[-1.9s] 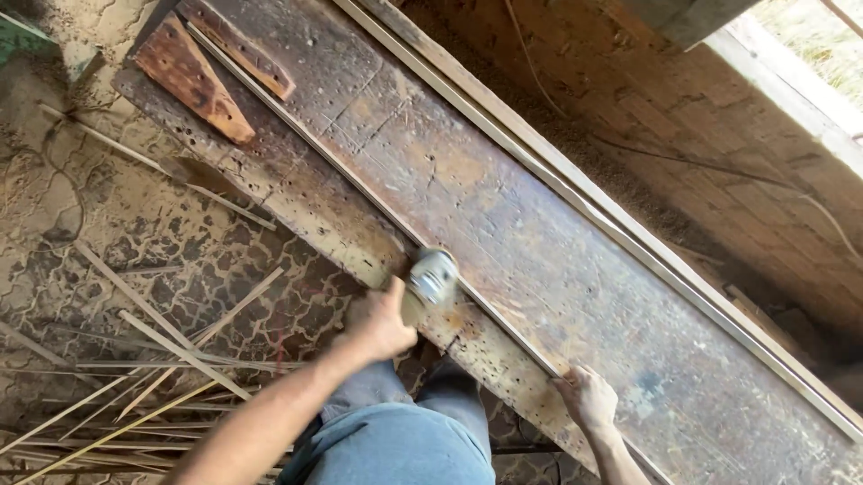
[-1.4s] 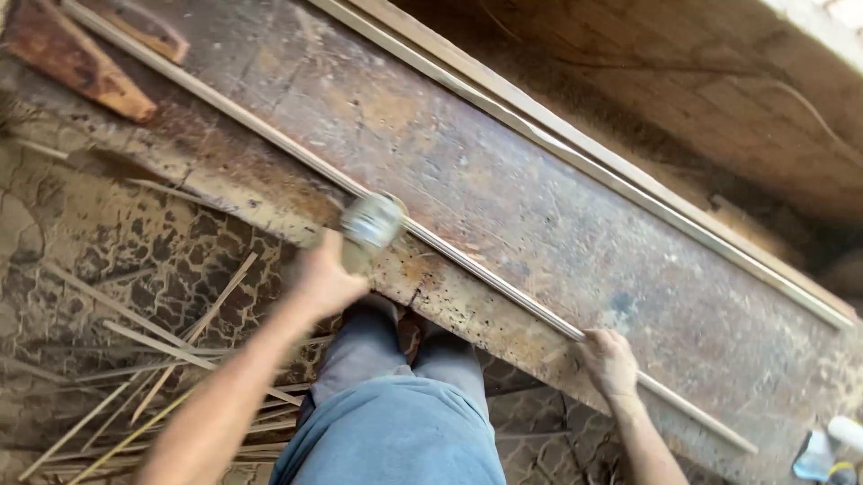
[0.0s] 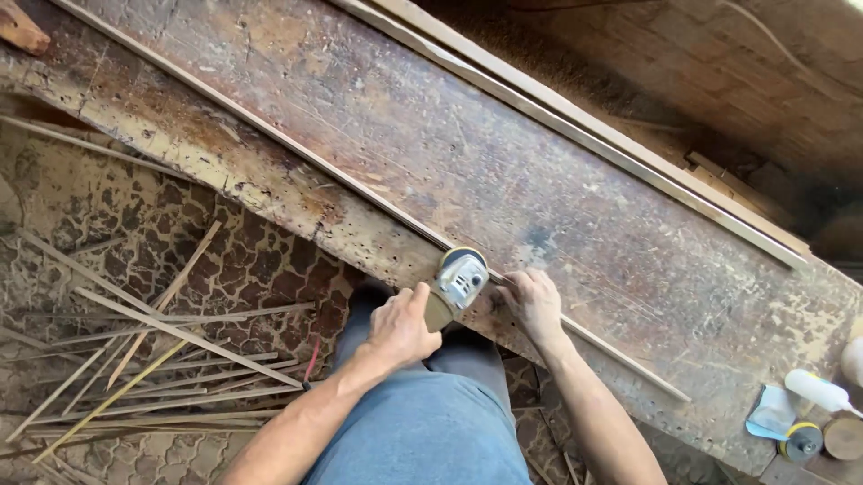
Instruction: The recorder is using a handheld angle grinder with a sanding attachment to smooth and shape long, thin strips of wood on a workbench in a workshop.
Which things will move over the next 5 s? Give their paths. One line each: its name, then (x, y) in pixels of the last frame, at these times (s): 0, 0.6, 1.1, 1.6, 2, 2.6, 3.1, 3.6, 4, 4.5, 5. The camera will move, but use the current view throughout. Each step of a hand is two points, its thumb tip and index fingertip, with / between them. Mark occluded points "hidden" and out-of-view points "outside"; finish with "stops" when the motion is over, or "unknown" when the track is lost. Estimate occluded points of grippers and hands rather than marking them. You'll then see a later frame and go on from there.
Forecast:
angle grinder with yellow sanding pad: (445, 299) (348, 274) (481, 334) (656, 405) (635, 397) (469, 392) (511, 408) (651, 414) (643, 418) (474, 321) (514, 344)
long pale wood strip: (371, 199) (375, 202) (405, 215) (467, 255) (449, 236) (426, 239) (442, 234) (476, 266) (431, 239) (430, 231) (448, 235)
left hand: (433, 330)/(421, 288) (363, 298)/(333, 264) (492, 357)/(463, 326) (644, 436)/(635, 395) (628, 428)/(618, 386) (489, 406)/(454, 382) (529, 426)/(494, 400) (637, 443)/(629, 403) (629, 447)/(628, 404) (483, 350)/(453, 318) (519, 374)/(492, 342)
right hand: (499, 288)/(508, 279) (695, 389)/(689, 390) (680, 373)/(676, 374) (684, 374)/(667, 370) (682, 387)/(673, 375) (667, 402)/(674, 397) (684, 371)/(688, 370) (685, 375)/(678, 376) (670, 381)/(664, 378) (666, 382)/(676, 379) (667, 376)/(683, 378)

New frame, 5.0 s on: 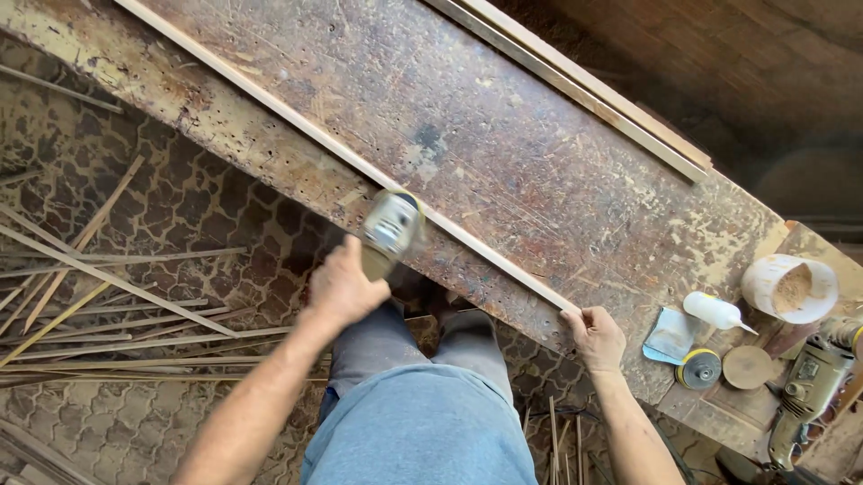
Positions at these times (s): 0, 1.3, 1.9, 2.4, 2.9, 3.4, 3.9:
angle grinder with yellow sanding pad: (380, 252) (84, 69) (259, 153) (73, 35) (51, 14) (62, 21) outside
long pale wood strip: (344, 152) (280, 119) (267, 106) (245, 90) (213, 71) (271, 114) (274, 114)
left hand: (382, 283)/(357, 249) (99, 91)/(66, 52) (250, 181)/(240, 141) (69, 58)/(63, 35) (41, 37)/(42, 14) (45, 43)/(47, 19) outside
right hand: (566, 311)/(584, 315) (430, 226)/(444, 222) (385, 182)/(398, 176) (299, 129)/(312, 122) (229, 87)/(239, 80) (290, 131)/(304, 125) (289, 131)/(302, 125)

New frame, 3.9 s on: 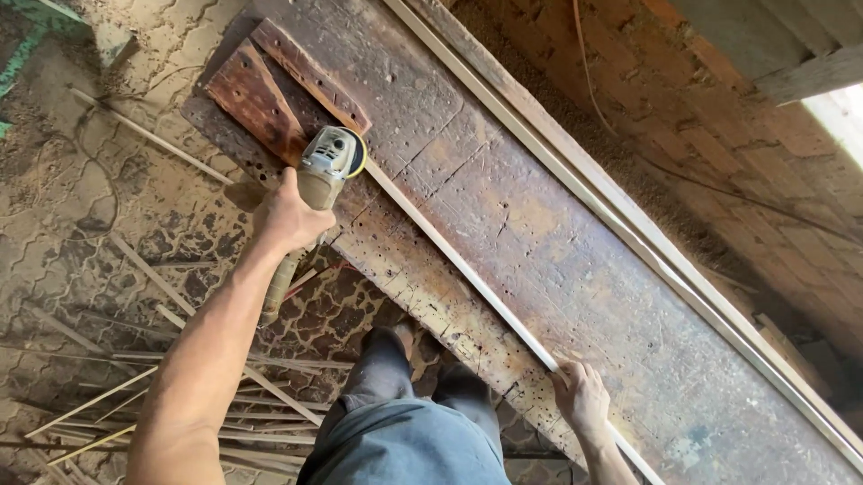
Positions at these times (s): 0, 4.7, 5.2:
angle grinder with yellow sanding pad: (317, 190) (304, 340) (135, 107)
left hand: (322, 223)/(300, 181) (326, 362)/(302, 339) (164, 136)/(126, 101)

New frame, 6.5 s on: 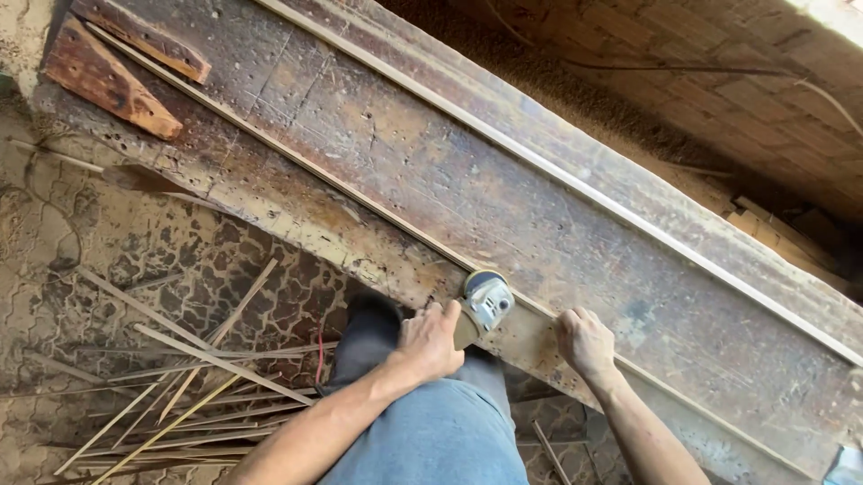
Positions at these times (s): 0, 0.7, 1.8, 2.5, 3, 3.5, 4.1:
angle grinder with yellow sanding pad: (469, 318) (316, 241) (561, 378) (608, 414) (638, 430) (685, 447) outside
long yellowish wood strip: (456, 259) (447, 251) (518, 300) (561, 323) (584, 335) (581, 334) (549, 308)
left hand: (450, 346)/(444, 304) (336, 266)/(303, 233) (566, 414)/(539, 380) (624, 433)/(591, 407) (654, 444)/(622, 422) (693, 470)/(670, 444) outside/(769, 483)
right hand: (559, 321)/(565, 326) (667, 386)/(677, 383) (716, 426)/(742, 427) (777, 449)/(770, 448) (781, 447)/(773, 448) (770, 440)/(763, 441) (770, 437)/(762, 438)

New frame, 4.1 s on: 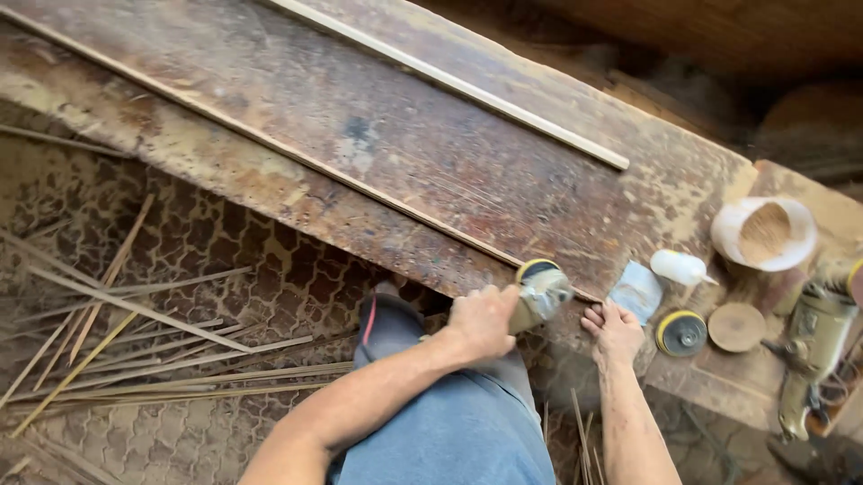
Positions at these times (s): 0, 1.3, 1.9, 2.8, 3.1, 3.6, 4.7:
angle grinder with yellow sanding pad: (526, 307) (286, 310) (440, 310) (254, 214) (224, 194) (254, 205) (122, 138)
long yellowish wood strip: (303, 159) (305, 179) (312, 192) (288, 172) (286, 170) (247, 154) (209, 126)
left hand: (504, 337)/(501, 296) (301, 317)/(282, 301) (428, 346)/(416, 308) (257, 240)/(237, 215) (232, 224)/(213, 201) (247, 238)/(237, 204) (107, 166)/(112, 140)
right hand: (608, 299)/(602, 303) (584, 314)/(591, 302) (533, 310)/(539, 300) (471, 276)/(481, 271) (433, 250)/(443, 245) (373, 217)/(383, 210) (289, 171)/(300, 163)

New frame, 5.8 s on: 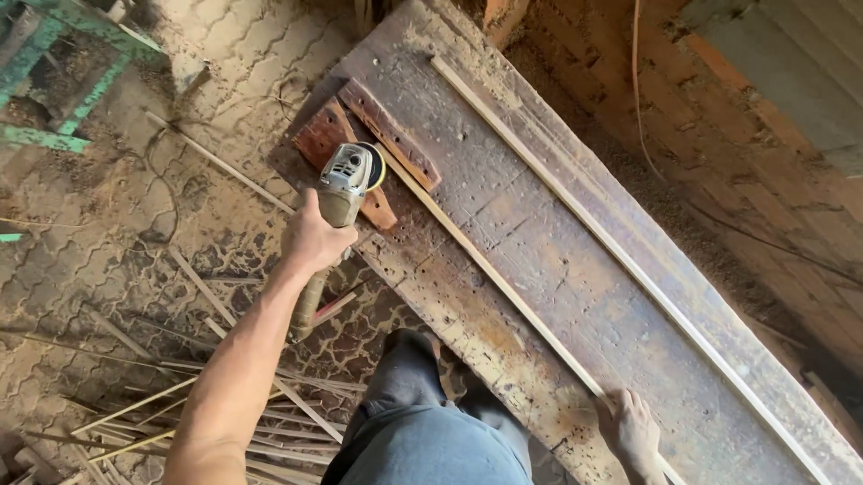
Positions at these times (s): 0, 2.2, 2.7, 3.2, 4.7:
angle grinder with yellow sanding pad: (337, 209) hidden hidden (375, 380) (313, 84)
long yellowish wood strip: (526, 314) outside hidden hidden hidden
long whitish wood strip: (634, 272) (634, 272) (634, 272) (625, 289) (552, 318)
right hand: (600, 400)/(609, 397) outside (668, 382)/(698, 366) (693, 360)/(698, 348) (656, 433)/(668, 438)

